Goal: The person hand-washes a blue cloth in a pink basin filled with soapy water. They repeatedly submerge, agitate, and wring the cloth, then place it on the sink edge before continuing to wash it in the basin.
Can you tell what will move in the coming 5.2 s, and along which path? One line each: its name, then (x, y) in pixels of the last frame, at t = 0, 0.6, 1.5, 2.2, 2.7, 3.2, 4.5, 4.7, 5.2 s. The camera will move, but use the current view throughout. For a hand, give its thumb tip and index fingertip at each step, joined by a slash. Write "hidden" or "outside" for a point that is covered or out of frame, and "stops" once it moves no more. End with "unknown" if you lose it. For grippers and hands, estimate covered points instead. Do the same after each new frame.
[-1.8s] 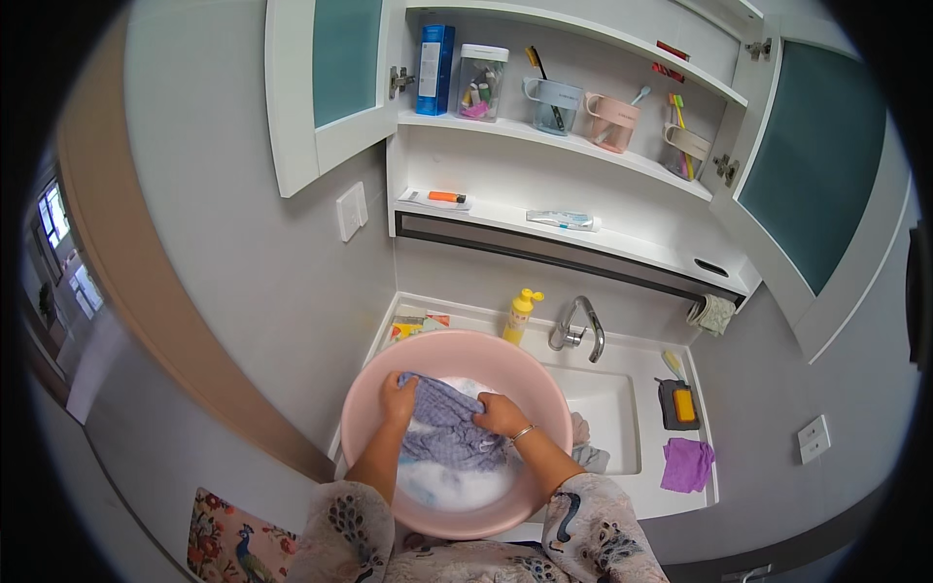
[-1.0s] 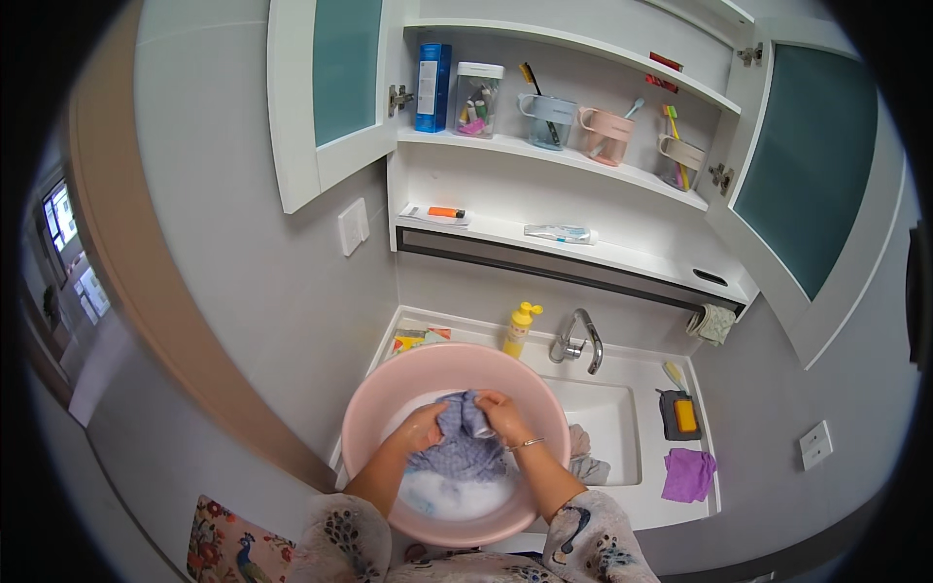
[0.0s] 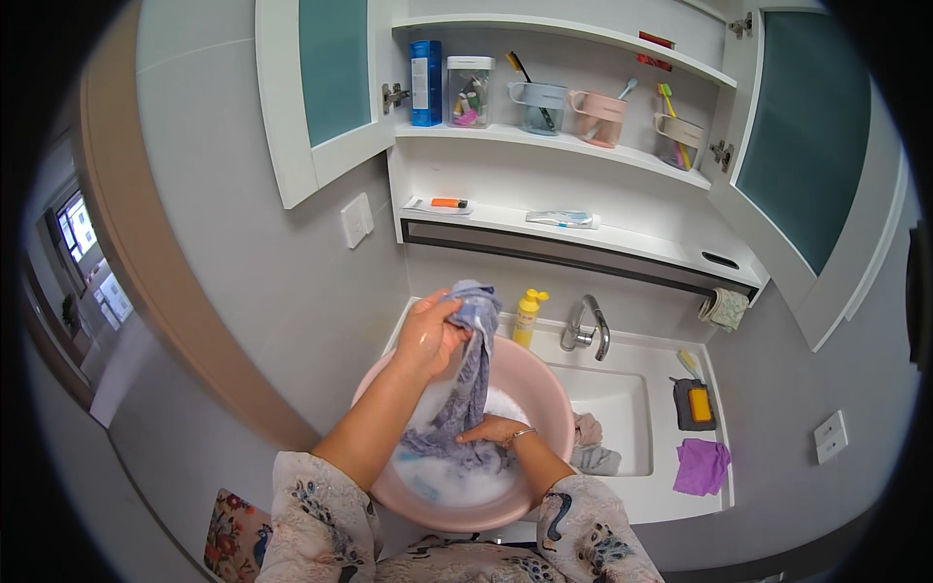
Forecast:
lavender patterned cloth: (466, 386) (458, 431) (459, 430) (455, 393) (466, 425) (460, 435) (456, 425) (450, 412) (460, 385)
left hand: (453, 302)/(466, 293) (410, 418)/(413, 409) (429, 415)/(430, 412) (468, 404)/(484, 420) (432, 419)/(424, 400) (411, 441)/(421, 422) (457, 408)/(466, 404) (433, 366)/(451, 376) (476, 420)/(482, 421)
right hand: (460, 440)/(455, 421) (489, 425)/(495, 397) (493, 417)/(484, 403) (486, 333)/(480, 320) (503, 406)/(507, 391) (507, 416)/(512, 396) (474, 414)/(471, 398) (473, 391)/(467, 373) (492, 319)/(494, 305)

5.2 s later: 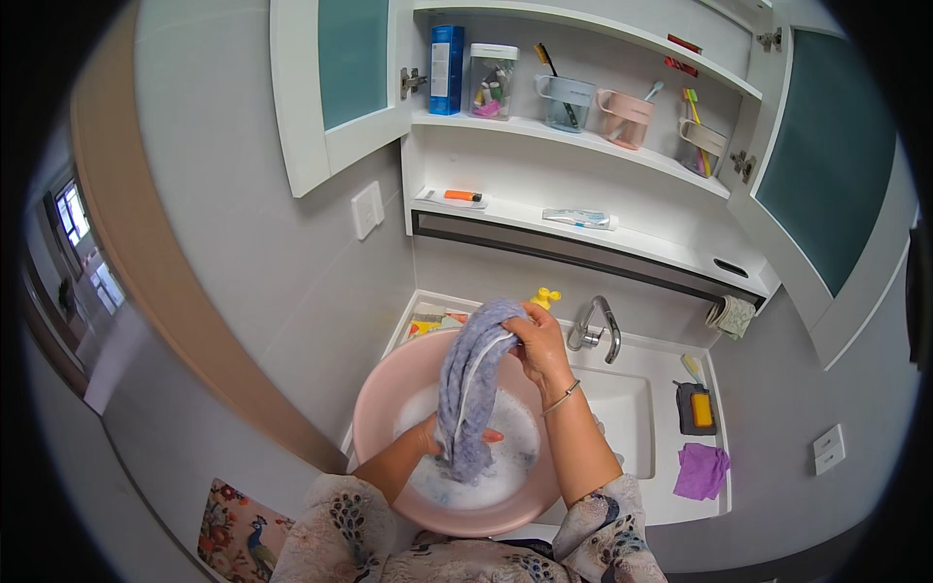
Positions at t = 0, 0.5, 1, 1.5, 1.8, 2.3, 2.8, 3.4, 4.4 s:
lavender patterned cloth: (469, 386) (478, 402) (470, 418) (467, 409) (466, 413) (480, 416) (469, 417) (474, 421) (475, 430)
left hand: (483, 422)/(488, 421) (453, 406)/(459, 419) (466, 403)/(477, 403) (448, 433)/(464, 404) (437, 436)/(457, 412) (465, 440)/(463, 404) (457, 437)/(461, 411) (471, 448)/(476, 415) (462, 466)/(475, 424)
right hand: (507, 321)/(509, 306) (523, 363)/(532, 351) (488, 415)/(483, 398) (484, 419)/(484, 370) (479, 431)/(474, 391) (497, 421)/(487, 396) (500, 417)/(497, 368) (481, 402)/(485, 389) (510, 420)/(480, 394)

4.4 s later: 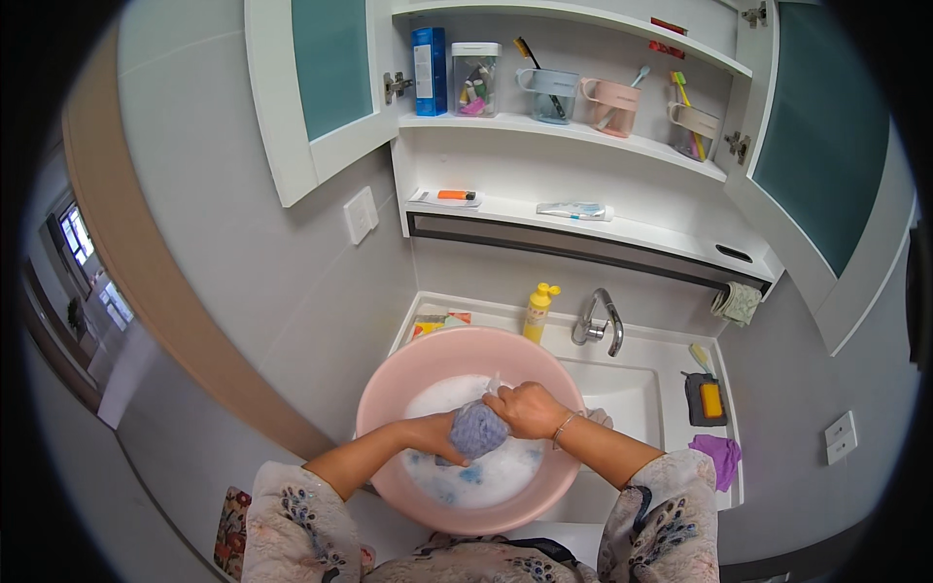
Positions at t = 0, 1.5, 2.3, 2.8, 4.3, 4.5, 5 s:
lavender patterned cloth: (477, 429) (474, 410) (478, 419) (480, 419) (476, 414) stops
left hand: (464, 465)/(478, 423) (470, 434)/(466, 388) (479, 447)/(488, 418) (482, 441)/(473, 408) (489, 437)/(485, 409) (492, 430)/(479, 404) (482, 436)/(480, 406)
right hand: (513, 418)/(480, 393) (495, 414)/(482, 385) (505, 411)/(484, 391) (498, 411)/(493, 401) (495, 408)/(491, 395) (493, 412)/(488, 396) (492, 406)/(463, 380)

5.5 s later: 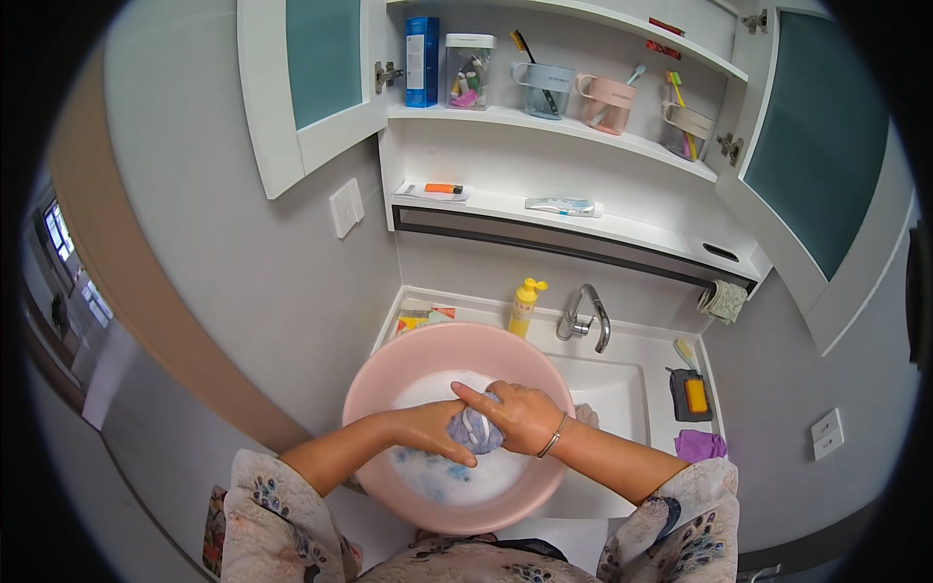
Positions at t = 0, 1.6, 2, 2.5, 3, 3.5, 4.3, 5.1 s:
lavender patterned cloth: (474, 429) (471, 427) (488, 407) (468, 408) (572, 380) (590, 396) stops
bright blue cloth: (450, 471) (450, 471) (450, 471) (450, 471) (450, 471) (450, 471) (447, 459) (459, 419)
left hand: (470, 460)/(482, 418) (469, 446)/(459, 421) (477, 427)/(477, 388) (461, 420)/(460, 396) (549, 388)/(553, 362) (566, 369)/(569, 360) (411, 446)/(413, 443) (387, 396)/(385, 387)
right hand: (500, 426)/(461, 389) (483, 430)/(485, 413) (503, 428)/(504, 388) (495, 427)/(494, 395) (597, 398)/(606, 363) (618, 396)/(621, 379) (469, 470)/(467, 454) (555, 376)/(548, 379)

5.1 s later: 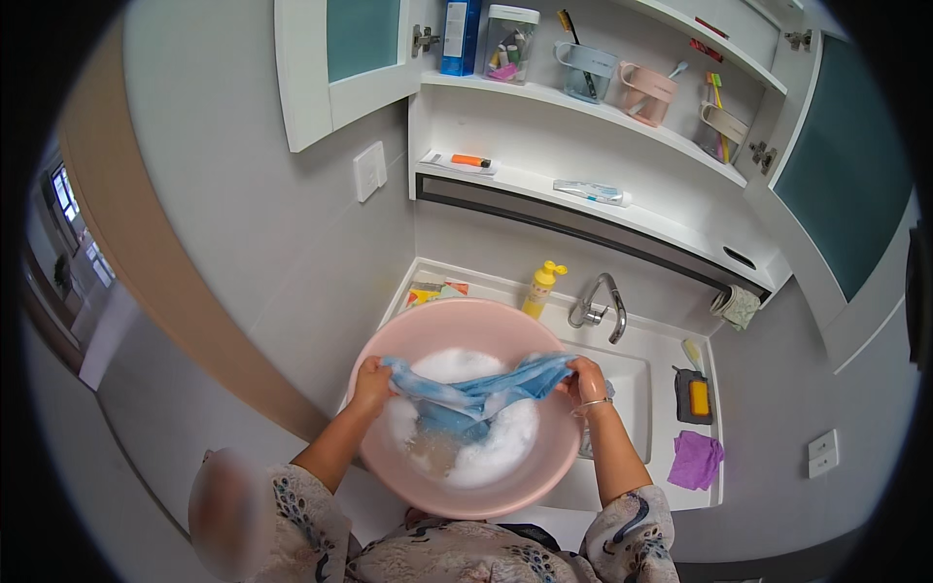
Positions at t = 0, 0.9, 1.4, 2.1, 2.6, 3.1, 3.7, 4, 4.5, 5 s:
bright blue cloth: (466, 399) (454, 426) (468, 396) (476, 416) (456, 431) (473, 431) (453, 412) (458, 399) (457, 381) (452, 425)
left hand: (393, 370)/(391, 361) (422, 404)/(423, 399) (420, 371)/(428, 363) (438, 431)/(452, 428) (477, 401)/(477, 399) (481, 475)/(484, 457) (445, 433)/(439, 426) (424, 371)/(425, 373) (414, 355)/(407, 351) (449, 387)/(443, 386)
right hand: (566, 362)/(559, 365) (497, 415)/(497, 398) (517, 417)/(526, 406) (489, 394)/(488, 393) (487, 392)/(481, 378) (509, 408)/(497, 409) (498, 410)/(491, 405) (502, 378)/(503, 379) (483, 352)/(484, 349) (466, 404)/(478, 401)

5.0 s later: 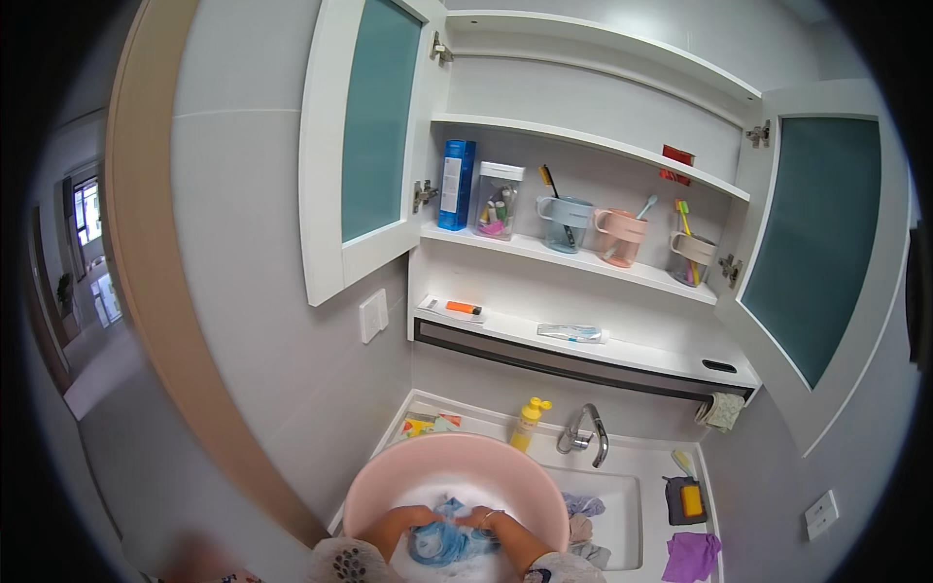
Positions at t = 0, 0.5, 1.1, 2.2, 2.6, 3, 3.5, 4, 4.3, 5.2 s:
bright blue cloth: (445, 541) (451, 541) (486, 536) (466, 538) (463, 524) (462, 530) (446, 529) (455, 546) (456, 531) (453, 546)
left hand: (443, 508)/(437, 506) (438, 513)/(438, 510) (473, 501)/(484, 508) (457, 496)/(470, 503) (456, 486)/(471, 490) (452, 490)/(465, 495) (433, 499)/(432, 498) (446, 487)/(464, 494) (451, 484)/(466, 491) (442, 517)/(439, 514)
right hand: (459, 523)/(471, 521) (480, 527)/(484, 525) (475, 486)/(477, 489) (466, 488)/(470, 498) (481, 475)/(478, 486) (468, 480)/(471, 488) (469, 503)/(472, 498) (443, 486)/(448, 496) (456, 483)/(460, 489) (471, 515)/(475, 512)

